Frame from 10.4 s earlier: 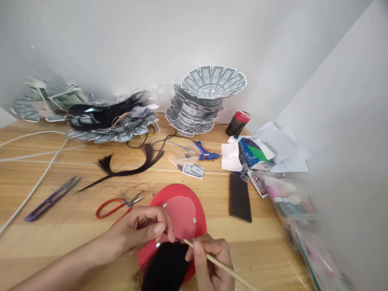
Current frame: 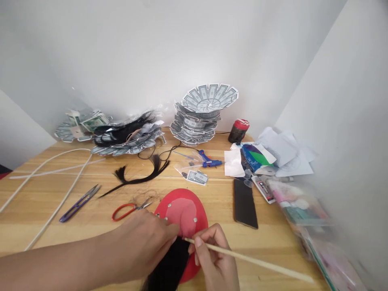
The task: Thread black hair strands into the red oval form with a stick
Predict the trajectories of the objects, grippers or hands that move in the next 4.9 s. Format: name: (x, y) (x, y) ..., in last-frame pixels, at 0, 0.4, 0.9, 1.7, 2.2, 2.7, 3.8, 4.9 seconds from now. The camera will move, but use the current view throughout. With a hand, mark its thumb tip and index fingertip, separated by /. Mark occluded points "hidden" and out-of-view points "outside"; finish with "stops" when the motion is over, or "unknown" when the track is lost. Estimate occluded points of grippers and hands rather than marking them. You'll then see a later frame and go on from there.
long wooden stick: (247, 259) (245, 253) (241, 242) (234, 234) (236, 259) (223, 262) (237, 245) (251, 243)
right hand: (197, 232)/(199, 247) (197, 231)/(200, 247) (199, 228)/(200, 241) (202, 225)/(202, 238) (201, 239)/(200, 246) (203, 244)/(202, 251) (202, 231)/(201, 249) (209, 219)/(210, 237)

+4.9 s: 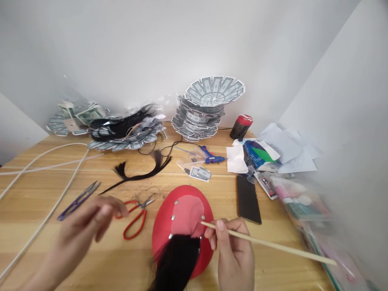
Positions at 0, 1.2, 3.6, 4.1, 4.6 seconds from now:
long wooden stick: (267, 243) (196, 260) hidden hidden (220, 268)
right hand: (221, 218)/(221, 236) (188, 244)/(181, 234) unknown

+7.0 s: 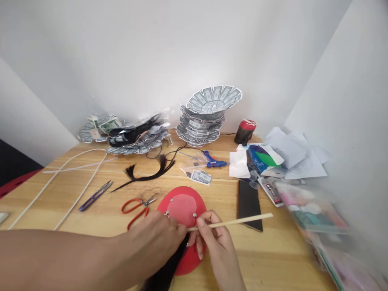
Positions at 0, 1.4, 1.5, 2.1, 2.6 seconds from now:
long wooden stick: (230, 223) (229, 251) (227, 251) (234, 245) (231, 241)
left hand: (163, 238)/(169, 240) (166, 224)/(171, 243) (166, 224)/(171, 243) (158, 224)/(170, 234) (161, 219)/(167, 234)
right hand: (198, 215)/(197, 230) (199, 232)/(198, 242) (199, 233)/(199, 243) (200, 227)/(199, 240) (199, 226)/(198, 242)

